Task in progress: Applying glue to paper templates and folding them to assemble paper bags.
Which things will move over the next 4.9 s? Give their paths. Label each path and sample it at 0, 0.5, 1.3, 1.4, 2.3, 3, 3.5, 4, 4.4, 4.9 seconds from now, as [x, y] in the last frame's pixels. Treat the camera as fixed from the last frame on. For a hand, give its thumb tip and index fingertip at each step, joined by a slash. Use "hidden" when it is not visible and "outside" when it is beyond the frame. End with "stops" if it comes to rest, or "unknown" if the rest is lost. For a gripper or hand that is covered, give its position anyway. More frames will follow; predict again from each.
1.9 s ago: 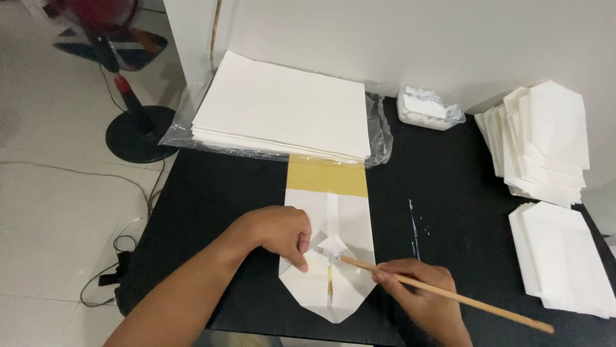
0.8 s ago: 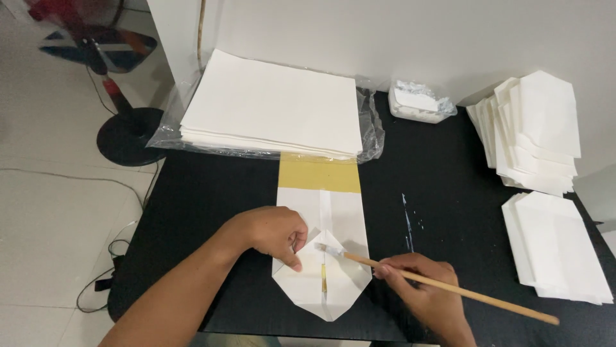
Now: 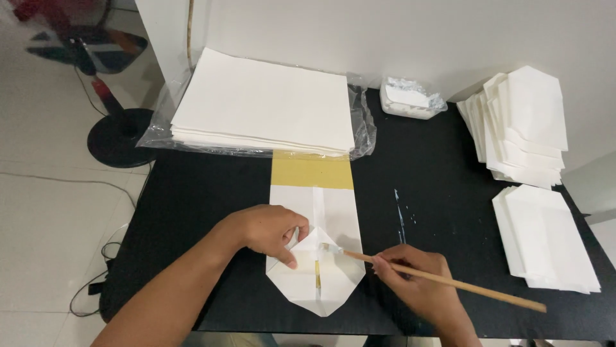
wooden-handled glue brush: [433, 277] [418, 282] [429, 265] [445, 271] [414, 261] [414, 273] [421, 270] [423, 275] [431, 275] [424, 271]
right hand: [375, 262]/[378, 263] [359, 266]/[362, 262] [365, 246]/[360, 248] [377, 247]/[371, 252] [374, 244]/[368, 246] [369, 256]/[366, 254] [377, 248]/[372, 249] [379, 256]/[373, 257] [385, 254]/[379, 258] [379, 248]/[375, 251]

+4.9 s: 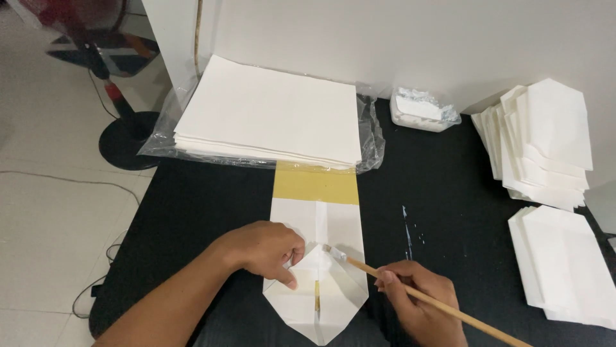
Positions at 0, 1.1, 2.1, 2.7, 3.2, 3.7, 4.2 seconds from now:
wooden-handled glue brush: [431, 301] [429, 305] [406, 311] [393, 312] [417, 314] [444, 317] [462, 317]
right hand: [383, 272]/[378, 274] [375, 277]/[371, 278] [356, 292]/[357, 291] [347, 298]/[346, 289] [359, 294]/[359, 288] [379, 293]/[376, 292] [398, 290]/[394, 292]

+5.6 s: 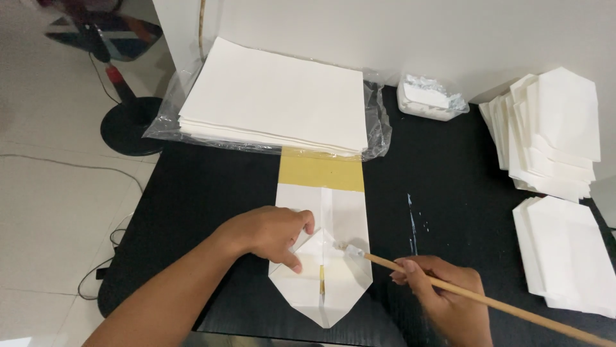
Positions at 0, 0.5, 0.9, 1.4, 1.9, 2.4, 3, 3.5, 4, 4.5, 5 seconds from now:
wooden-handled glue brush: [466, 294] [466, 294] [462, 294] [438, 298] [422, 298] [444, 295] [458, 303] [472, 309] [560, 158] [464, 101] [452, 104]
left hand: [297, 274]/[308, 233] [298, 274]/[308, 240] [297, 274]/[307, 243] [297, 274]/[302, 246] [298, 274]/[301, 248] [299, 274]/[301, 249] [297, 273]/[299, 249] [299, 273]/[300, 248] [298, 274]/[298, 249] [299, 273]/[301, 252] [299, 269]/[301, 254]
right hand: [405, 261]/[397, 265] [404, 264]/[397, 269] [392, 268]/[385, 272] [370, 270]/[365, 269] [365, 268]/[360, 271] [380, 256]/[373, 265] [391, 264]/[381, 271] [392, 269]/[384, 278] [495, 137]/[499, 137] [441, 94]/[445, 98] [429, 94]/[439, 97]

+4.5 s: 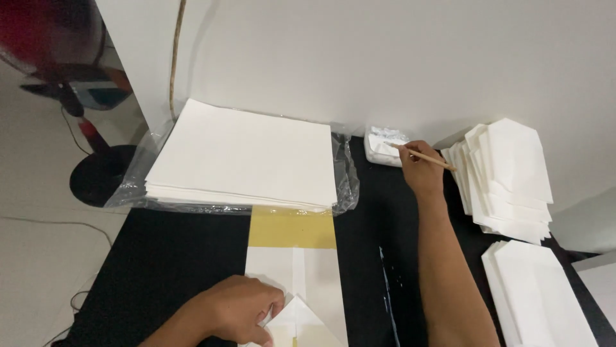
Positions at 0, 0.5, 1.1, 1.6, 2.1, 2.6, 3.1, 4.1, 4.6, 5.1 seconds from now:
wooden-handled glue brush: [420, 155] [410, 157] [405, 168] [405, 167] [405, 167] [405, 167] [405, 167] [405, 167] [405, 167] [471, 153]
white paper bag with yellow band: [294, 294] [294, 292] [294, 296] [291, 301] [290, 300] [290, 302] [291, 306] [292, 301] [294, 285] [293, 283]
left hand: [266, 346]/[270, 320] [266, 342]/[269, 322] [265, 346]/[270, 321] outside/[268, 319] outside/[271, 320] outside/[276, 336] outside outside/[299, 284] outside/[308, 280] outside/[308, 299]
right hand: [400, 147]/[405, 149] [390, 147]/[400, 148] [388, 168]/[407, 154] [379, 265]/[373, 251] [314, 345]/[307, 299] outside/[305, 335] outside outside/[317, 325] [396, 177]/[413, 154] [469, 144]/[458, 146]

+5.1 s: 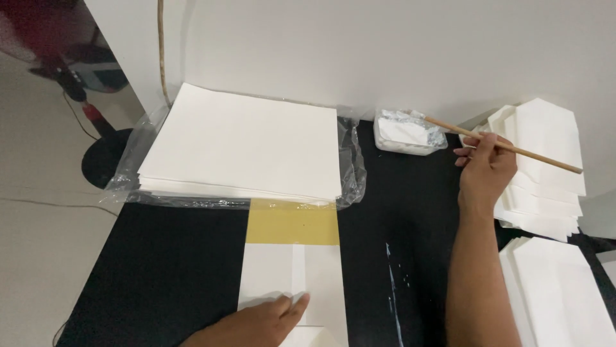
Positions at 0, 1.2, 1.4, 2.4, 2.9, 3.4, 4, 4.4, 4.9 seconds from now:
wooden-handled glue brush: [495, 143] outside outside outside outside outside outside outside outside
white paper bag with yellow band: [293, 281] [292, 307] [290, 311] [288, 312] [288, 308] stops
left hand: outside/[308, 298] outside outside outside outside stops
right hand: [493, 133]/[479, 135] outside outside outside outside outside outside outside outside

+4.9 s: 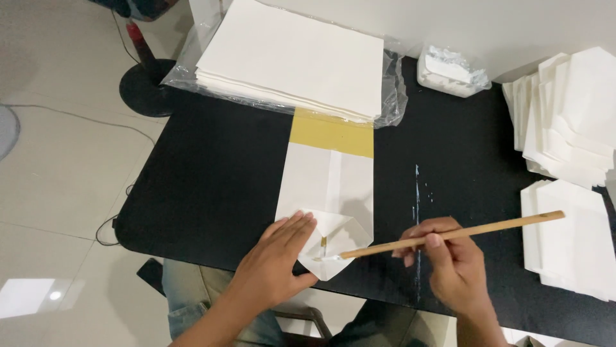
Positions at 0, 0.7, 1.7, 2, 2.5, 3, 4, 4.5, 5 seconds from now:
wooden-handled glue brush: [441, 237] [413, 232] [414, 232] [450, 235] [408, 229] [453, 232] [437, 235] [443, 235] [431, 240]
right hand: [431, 237]/[414, 237] [404, 233]/[390, 233] [398, 234]/[385, 233] [427, 235]/[416, 244] [391, 231]/[377, 231] [429, 236]/[418, 240] [417, 235]/[404, 237] [420, 237]/[409, 245] [415, 238]/[403, 247]

